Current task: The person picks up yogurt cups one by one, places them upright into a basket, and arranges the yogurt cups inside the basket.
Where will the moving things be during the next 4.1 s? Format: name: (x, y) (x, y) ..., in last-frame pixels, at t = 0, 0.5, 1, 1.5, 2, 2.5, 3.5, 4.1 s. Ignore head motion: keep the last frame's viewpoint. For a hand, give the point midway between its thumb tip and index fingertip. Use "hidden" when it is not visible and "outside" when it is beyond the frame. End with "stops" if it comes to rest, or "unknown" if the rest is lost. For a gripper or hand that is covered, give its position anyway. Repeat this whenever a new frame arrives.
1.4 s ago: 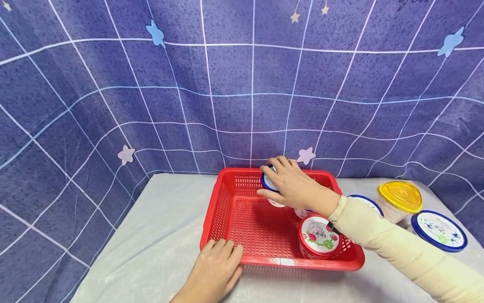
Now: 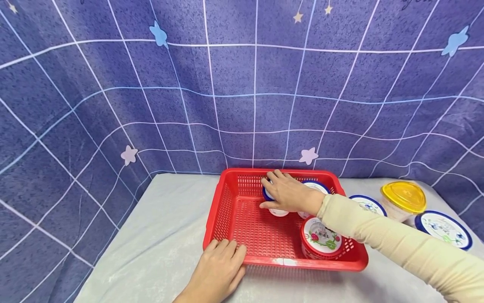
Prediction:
right hand: (257, 194) (255, 197) (260, 196) (269, 196) (277, 198) (297, 193) (349, 189) (350, 197)

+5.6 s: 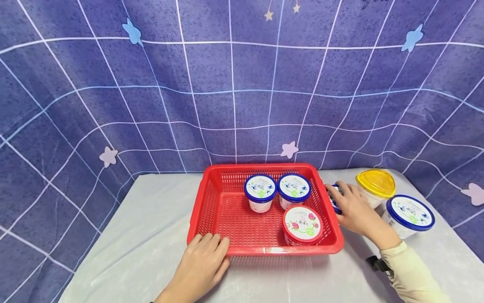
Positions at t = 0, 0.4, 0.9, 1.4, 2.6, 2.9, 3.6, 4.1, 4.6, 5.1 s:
blue-lidded yogurt cup: (341, 200) (341, 199) (343, 197) (349, 193) (343, 180) (342, 178) (329, 176) (315, 179) (300, 184) (280, 192)
right hand: (319, 199) (321, 199) (327, 194) (334, 185) (330, 175) (327, 174) (315, 173) (299, 178) (280, 184) (261, 195)

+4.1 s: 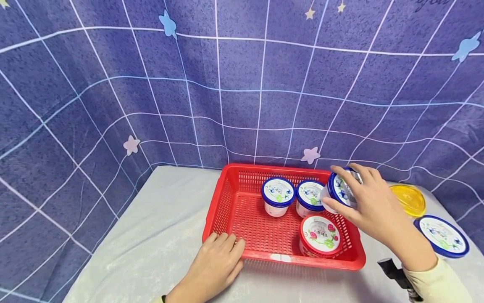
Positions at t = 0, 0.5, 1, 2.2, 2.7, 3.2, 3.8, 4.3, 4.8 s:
blue-lidded yogurt cup: (343, 190) (326, 193) (305, 200) (280, 216) (276, 225) (278, 227) (276, 229) (276, 230) (278, 233)
right hand: (323, 187) (303, 191) (283, 200) (257, 219) (255, 230) (257, 232) (255, 231) (253, 231) (259, 232)

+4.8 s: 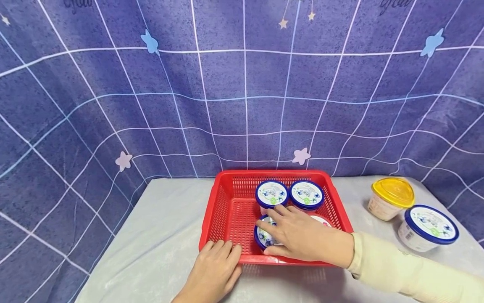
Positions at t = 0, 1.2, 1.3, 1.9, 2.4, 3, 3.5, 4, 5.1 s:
yellow-lidded triangular yogurt cup: (390, 199) (390, 199) (390, 199) (390, 199) (390, 199) (388, 197) (387, 197) (384, 194) (363, 178)
right hand: (254, 236) (322, 212) (326, 209) (349, 191) (366, 179) (371, 176) (371, 182) (368, 179) (351, 167)

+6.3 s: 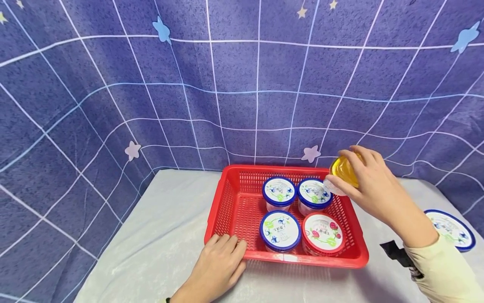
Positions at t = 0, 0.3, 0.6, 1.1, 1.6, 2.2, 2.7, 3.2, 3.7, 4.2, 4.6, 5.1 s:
yellow-lidded triangular yogurt cup: (343, 175) (333, 175) (321, 175) (301, 174) (276, 173) (256, 172) (244, 177) (245, 183) (244, 190) stops
right hand: (330, 167) (318, 168) (306, 168) (283, 167) (258, 170) (238, 171) (224, 176) (222, 182) (223, 189) (221, 185) (231, 185) (259, 184)

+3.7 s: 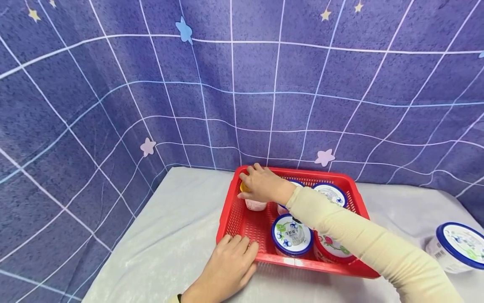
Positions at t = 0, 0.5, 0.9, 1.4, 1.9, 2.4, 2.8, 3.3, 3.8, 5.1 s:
right hand: (235, 189) (234, 185) (245, 185) (273, 186) (304, 188) (330, 196) (356, 205) (374, 215) (395, 221) (436, 228)

